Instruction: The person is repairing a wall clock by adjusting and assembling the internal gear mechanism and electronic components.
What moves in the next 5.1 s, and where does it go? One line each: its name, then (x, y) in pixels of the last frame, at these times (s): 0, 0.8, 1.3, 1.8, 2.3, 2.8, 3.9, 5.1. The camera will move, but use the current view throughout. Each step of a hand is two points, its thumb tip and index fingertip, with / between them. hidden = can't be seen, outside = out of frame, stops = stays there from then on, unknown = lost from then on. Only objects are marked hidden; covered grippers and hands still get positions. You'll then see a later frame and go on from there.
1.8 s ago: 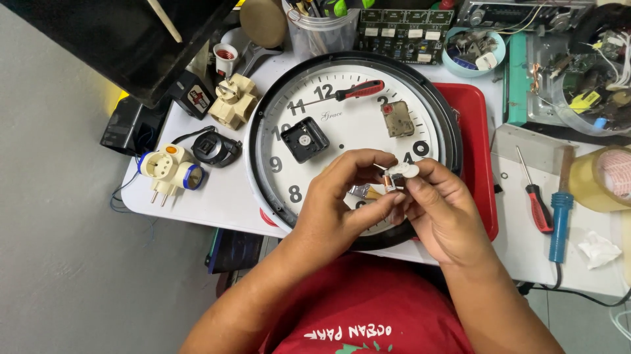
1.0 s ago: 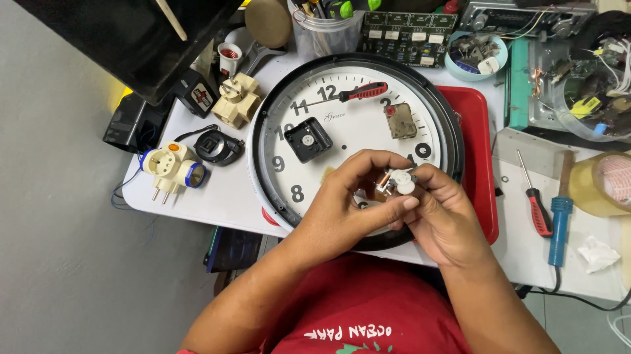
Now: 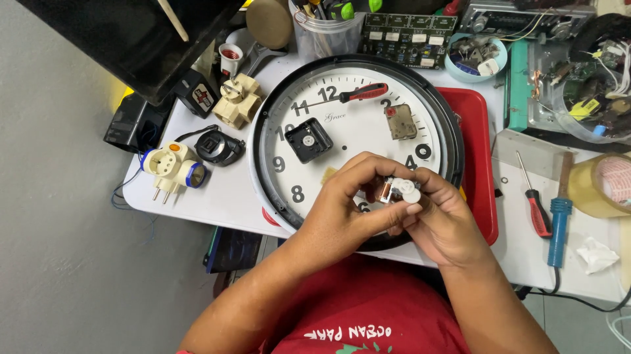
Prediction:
clock movement assembly with gears and copper coil: (397, 191) (395, 186) (404, 165) (408, 163) (404, 164) (406, 168) (404, 176) (401, 179)
left hand: (415, 208)/(410, 173) (409, 209)/(413, 170) (402, 198)/(397, 141) (396, 181)/(399, 157) (390, 176)/(393, 157) (392, 183)/(396, 161) (389, 183)/(396, 168) (389, 182)/(390, 168)
right hand: (413, 197)/(397, 176) (415, 199)/(402, 188) (411, 185)/(412, 174) (408, 183)/(411, 182) (400, 182)/(414, 169) (403, 187)/(432, 153) (397, 190)/(424, 169) (403, 187)/(410, 168)

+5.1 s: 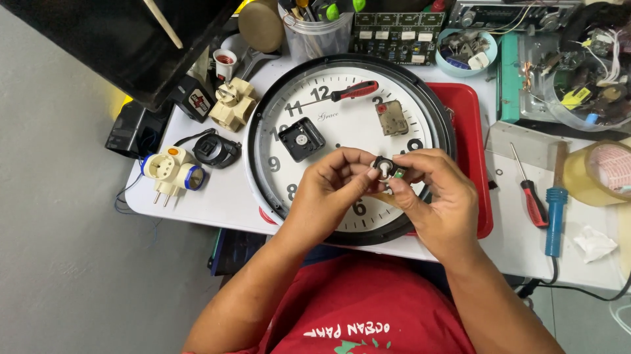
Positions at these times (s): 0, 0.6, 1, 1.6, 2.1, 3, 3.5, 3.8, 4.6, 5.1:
clock movement assembly with gears and copper coil: (388, 171) (385, 167) (386, 167) (386, 167) (386, 167) (403, 157) (442, 151) (438, 152) (430, 149) (430, 152)
left hand: (377, 175)/(379, 162) (372, 169)/(374, 158) (374, 170)/(376, 159) (374, 171)/(374, 159) (374, 171)/(374, 158) (367, 174)/(367, 156) (298, 177)/(297, 179) (294, 179)/(293, 180) (346, 151)/(348, 143) (362, 160)/(366, 159)
right hand: (390, 179)/(396, 160) (382, 191)/(392, 147) (382, 186)/(391, 148) (386, 187)/(397, 151) (387, 186)/(395, 149) (400, 179)/(408, 144) (435, 169)/(452, 138) (430, 170)/(448, 140) (424, 166)/(440, 138) (423, 170)/(439, 140)

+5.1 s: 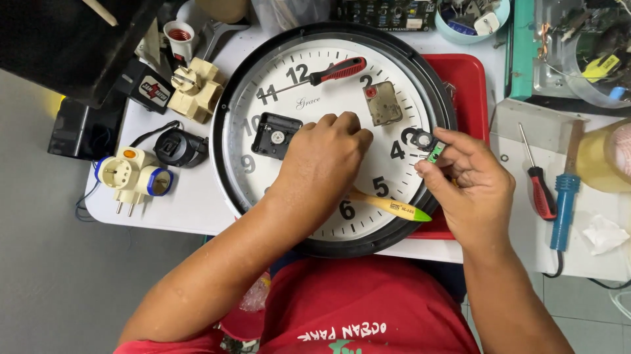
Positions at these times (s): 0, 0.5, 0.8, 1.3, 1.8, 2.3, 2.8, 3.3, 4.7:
clock movement assembly with gears and copper coil: (427, 145) (424, 145) (416, 145) (412, 150) (409, 153) (402, 159) (391, 178) (395, 166) (369, 159)
small white plastic gear: hidden (369, 138) (376, 147) (369, 158) (361, 169) (358, 178) (350, 197) hidden hidden
left hand: (348, 153)/(353, 151) (369, 140)/(365, 144) (369, 149)/(377, 140) (364, 161)/(370, 153) (357, 175)/(363, 168) (354, 185)/(353, 186) (347, 200)/(348, 198) (319, 174)/(320, 178) (379, 173)/(379, 166)
right hand: (418, 166)/(437, 131) (418, 165)/(434, 132) (411, 168)/(426, 132) (408, 174)/(422, 138) (410, 158)/(423, 147) (409, 170)/(410, 168) (405, 190)/(392, 179) (405, 174)/(397, 156) (389, 170)/(380, 148)

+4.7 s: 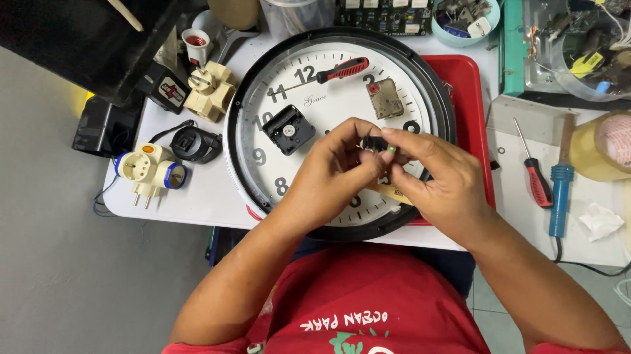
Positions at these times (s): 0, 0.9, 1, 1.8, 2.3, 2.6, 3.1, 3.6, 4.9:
clock movement assembly with gears and copper coil: (377, 145) (339, 116) (338, 119) (341, 129) (347, 99) (356, 92) (366, 125) (369, 145) (356, 150)
tiny white rotor gear: hidden hidden hidden hidden (419, 110) (404, 116) hidden hidden (397, 107)
left hand: (387, 155)/(386, 149) (338, 124)/(335, 116) (339, 124)/(336, 115) (334, 136)/(340, 121) (343, 102)/(343, 91) (351, 92)/(348, 87) (359, 111)/(357, 105) (340, 136)/(340, 103) (341, 152)/(345, 140)
right hand: (394, 157)/(386, 133) (478, 107)/(475, 91) (479, 103)/(476, 89) (422, 133)/(421, 123) (426, 111)/(421, 105) (412, 121)/(401, 115) (379, 136)/(370, 140) (387, 148)/(378, 156) (402, 111)/(392, 96)

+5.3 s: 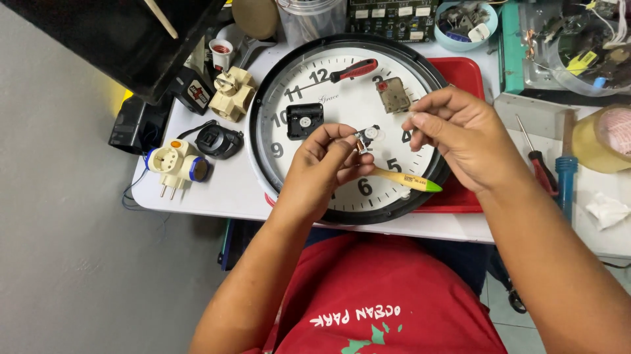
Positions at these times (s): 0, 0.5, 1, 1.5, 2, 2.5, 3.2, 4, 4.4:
clock movement assembly with gears and copper coil: (366, 139) (362, 138) (364, 136) (358, 130) (346, 136) (355, 140) stops
tiny white rotor gear: (411, 113) (406, 138) (402, 140) (438, 121) (440, 139) (437, 138) (430, 143) (455, 133) (448, 133)
left hand: (352, 139)/(354, 136) (348, 137)/(354, 132) (348, 134)/(352, 133) (346, 137)/(346, 132) (332, 139)/(334, 134) (342, 145)/(341, 138) (346, 151)/(346, 137) stops
right hand: (414, 121)/(414, 111) (412, 142)/(410, 132) (407, 149)/(404, 136) (446, 126)/(441, 119) (444, 140)/(444, 136) (438, 145)/(439, 141) (433, 148)/(433, 144) (453, 138)/(461, 132) (449, 135)/(454, 127)

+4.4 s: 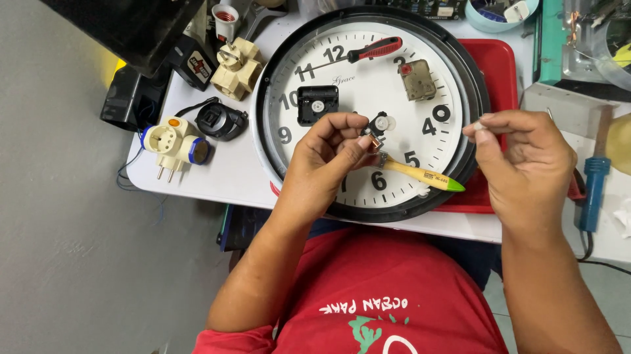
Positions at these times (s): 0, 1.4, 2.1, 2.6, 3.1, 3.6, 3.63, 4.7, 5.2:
clock movement assembly with gears and copper coil: (378, 130) (376, 131) (375, 132) (375, 133) (379, 135) (376, 142) stops
tiny white rotor gear: (478, 126) (463, 124) (443, 123) (422, 122) (401, 124) (375, 139) (376, 139) hidden hidden
left hand: (364, 141)/(366, 125) (364, 143)/(367, 125) (366, 142)/(367, 125) (367, 141)/(368, 127) (374, 149)/(372, 132) stops
right hand: (479, 129)/(486, 119) (467, 134)/(471, 119) (449, 125)/(444, 116) (421, 133)/(421, 111) (405, 130)/(404, 119) (381, 144)/(375, 132) (381, 144)/(375, 131) (379, 143)/(373, 130) (388, 138)/(373, 126)

